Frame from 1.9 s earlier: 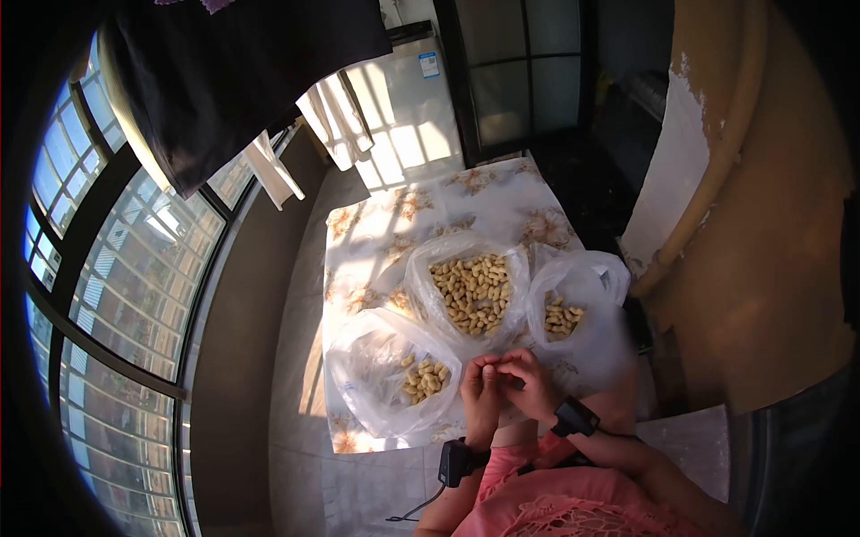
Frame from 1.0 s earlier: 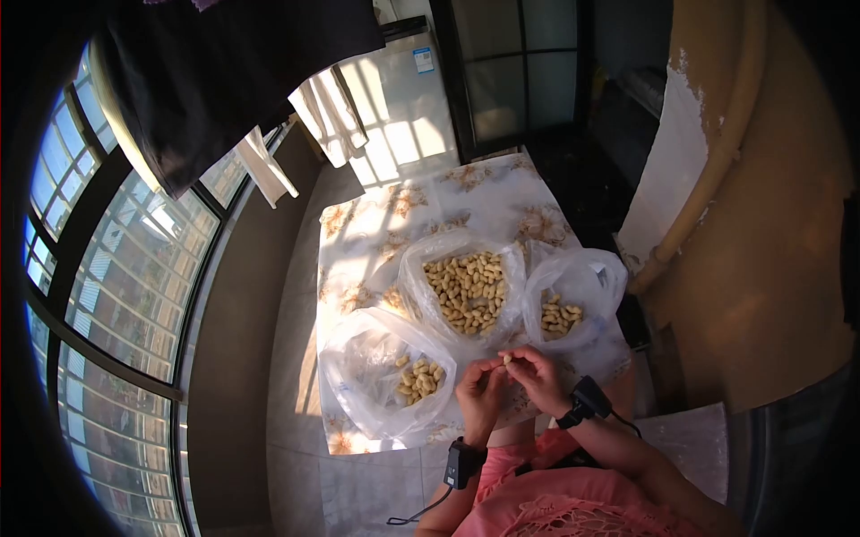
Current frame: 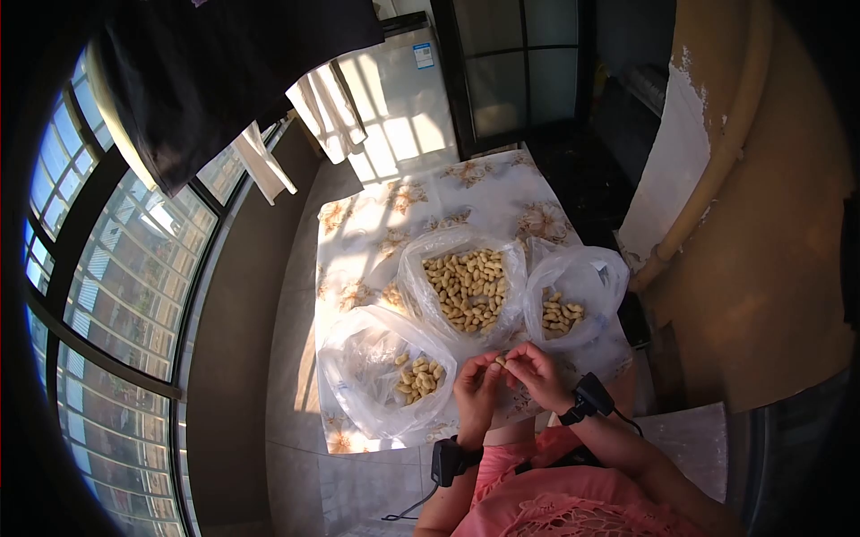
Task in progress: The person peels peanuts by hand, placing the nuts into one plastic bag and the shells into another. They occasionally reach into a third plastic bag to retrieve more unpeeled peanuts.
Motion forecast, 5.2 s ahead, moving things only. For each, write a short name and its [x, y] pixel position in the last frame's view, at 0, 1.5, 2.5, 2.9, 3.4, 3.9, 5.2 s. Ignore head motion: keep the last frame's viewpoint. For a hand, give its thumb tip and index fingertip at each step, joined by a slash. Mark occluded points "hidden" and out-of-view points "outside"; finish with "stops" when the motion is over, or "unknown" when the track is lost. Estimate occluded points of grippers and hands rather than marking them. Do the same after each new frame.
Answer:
left hand: [495, 364]/[495, 356] [496, 365]/[497, 359] [490, 365]/[493, 361] [488, 366]/[492, 359] [486, 371]/[488, 359] [471, 363]/[487, 355] [475, 367]/[474, 341]
right hand: [510, 363]/[507, 361] [509, 364]/[503, 367] [503, 370]/[503, 363] [505, 370]/[504, 360] [510, 376]/[511, 362] [566, 326]/[571, 317] [533, 355]/[522, 342]

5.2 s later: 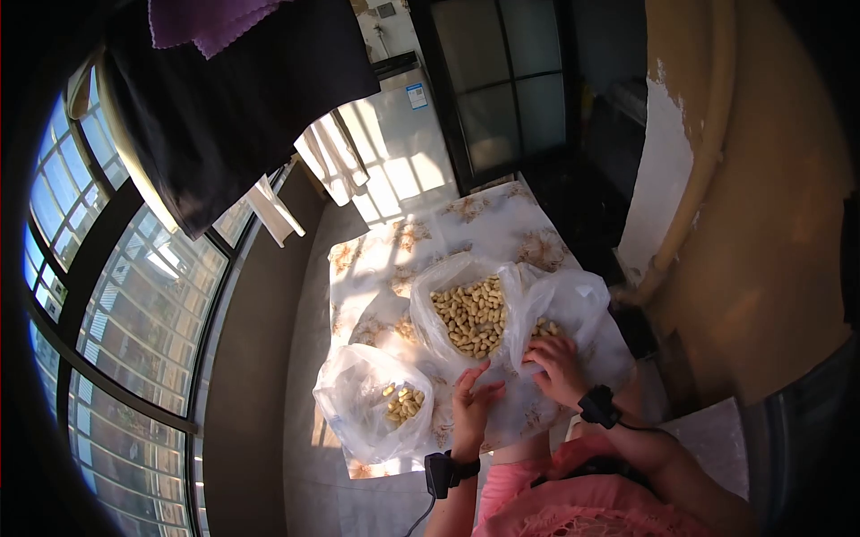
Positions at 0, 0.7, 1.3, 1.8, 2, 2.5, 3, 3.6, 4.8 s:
peanut in shell: hidden hidden hidden hidden [493, 424] [502, 412] [509, 405] [511, 404] [548, 343]
left hand: [485, 388]/[482, 364] [473, 404]/[469, 386] [496, 434]/[505, 433] [469, 419]/[491, 409] [460, 410]/[491, 394] [476, 409]/[493, 395] [508, 410]/[504, 401] [512, 411]/[503, 400] [502, 411]/[495, 395]
right hand: [538, 372]/[527, 361] [535, 376]/[530, 357] [524, 419]/[517, 404] [517, 410]/[511, 400] [507, 426]/[503, 416] [506, 422]/[500, 409] [516, 410]/[508, 397] [521, 407]/[518, 398] [553, 353]/[556, 341]

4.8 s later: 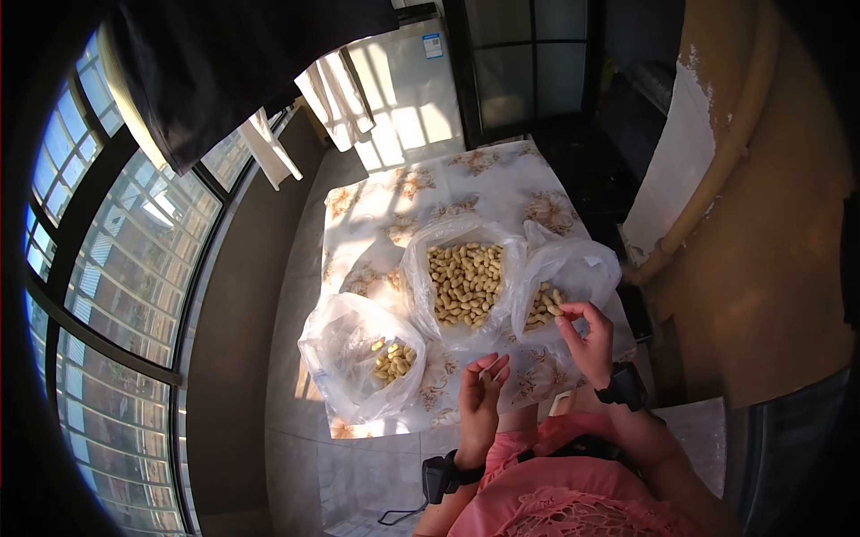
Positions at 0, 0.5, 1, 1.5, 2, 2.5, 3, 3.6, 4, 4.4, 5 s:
peanut in shell: hidden hidden hidden [483, 380] [485, 377] [385, 363] hidden hidden hidden hidden hidden
left hand: [500, 378]/[493, 360] [475, 377]/[492, 366] [467, 377]/[491, 376] [475, 376]/[493, 374] [497, 380]/[483, 366] [392, 361]/[385, 352] [495, 427]/[502, 421] [478, 404]/[491, 397] [470, 408]/[488, 400] [468, 416]/[486, 410] [443, 346]/[465, 370]
right hand: [558, 321]/[563, 309] [526, 363]/[523, 358] [524, 363]/[521, 356] [524, 362]/[522, 357] [523, 365]/[520, 359] [522, 349]/[518, 348] [497, 353]/[491, 345] [514, 343]/[499, 344] [488, 411]/[477, 413] [480, 430]/[473, 426] [511, 364]/[508, 356]

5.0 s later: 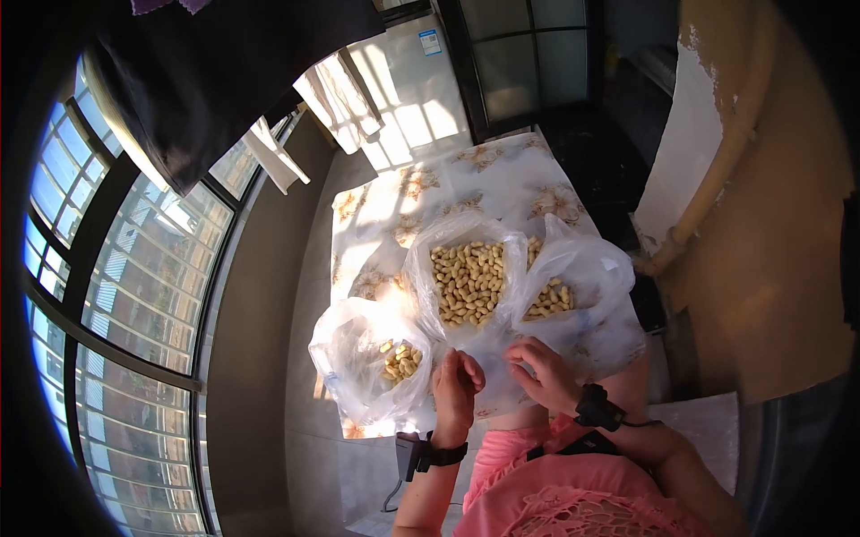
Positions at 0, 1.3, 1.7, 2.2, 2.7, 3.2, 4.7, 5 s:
left hand: [446, 348]/[468, 371] [490, 301]/[493, 284] [495, 381]/[501, 381] [499, 428]/[509, 436] [461, 368]/[468, 347] [460, 352]/[465, 346] [467, 357]/[459, 333] [470, 359]/[466, 334]
right hand: [514, 364]/[511, 357] [519, 375]/[512, 368] [511, 361]/[499, 355] [478, 379]/[465, 372] [486, 359]/[481, 351] [496, 344]/[490, 335] [468, 317]/[457, 283] [461, 323]/[455, 298]

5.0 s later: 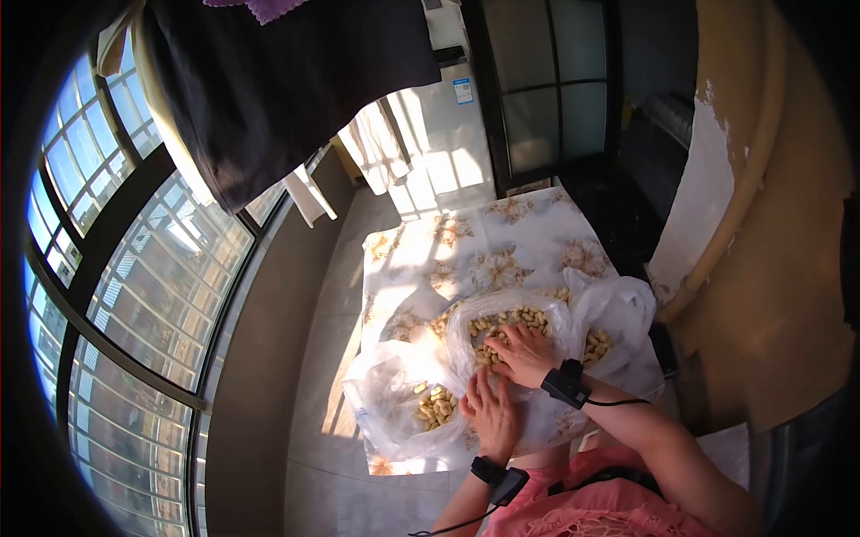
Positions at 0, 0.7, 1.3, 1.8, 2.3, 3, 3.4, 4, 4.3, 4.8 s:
handful of peanuts: hidden hidden hidden hidden hidden [521, 351] [520, 370] [518, 402] [516, 417] [523, 408]
left hand: [505, 401]/[503, 377] [508, 402]/[509, 384] [509, 402]/[511, 386] [511, 403]/[514, 386] [532, 404]/[530, 388] [545, 407]/[541, 403] [539, 377]/[531, 368] [503, 390]/[530, 384] [510, 396]/[529, 388] [508, 391]/[525, 391]
right hand: [497, 367]/[493, 344] [497, 368]/[491, 353] [507, 341]/[512, 322] [494, 350]/[496, 340] [501, 330]/[503, 327] [514, 355]/[519, 352] [520, 347]/[523, 344] [508, 416]/[513, 410] [519, 425]/[518, 415] [546, 395]/[537, 389]

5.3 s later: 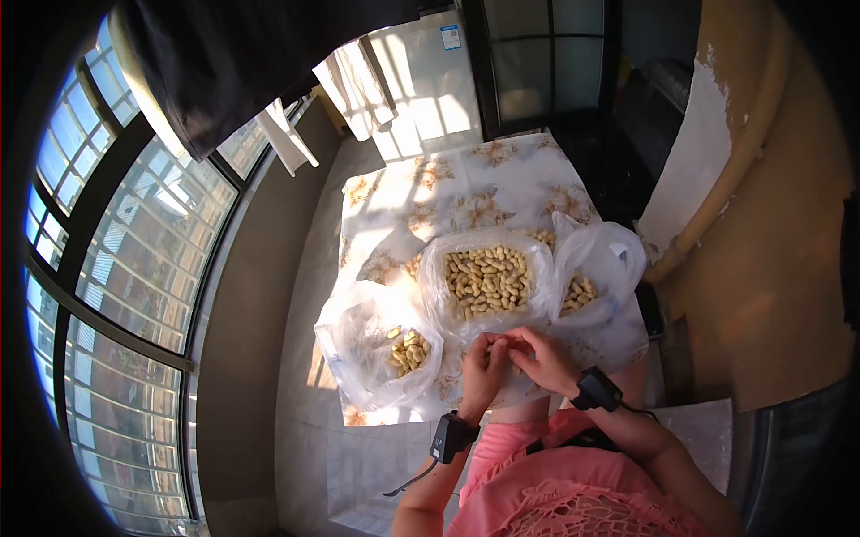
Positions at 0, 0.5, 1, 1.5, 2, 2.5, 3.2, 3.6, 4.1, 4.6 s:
peanut in shell: hidden hidden [512, 341] [519, 337] [523, 338] [523, 333] [534, 329] hidden hidden hidden
left hand: [505, 340]/[506, 340] [502, 340]/[499, 342] [510, 348]/[503, 339] [511, 349]/[508, 347] [513, 350]/[508, 351] [515, 352]/[509, 351] [521, 358]/[507, 357] [519, 354]/[503, 350] [519, 355]/[501, 350] [505, 348]/[491, 348]
right hand: [512, 354]/[506, 340] [518, 367]/[517, 355] [519, 346]/[515, 328] [521, 345]/[521, 335] [521, 346]/[523, 335] [521, 344]/[518, 327] [531, 338]/[534, 321] [574, 297]/[580, 280] [578, 294]/[569, 279] [513, 355]/[510, 347]

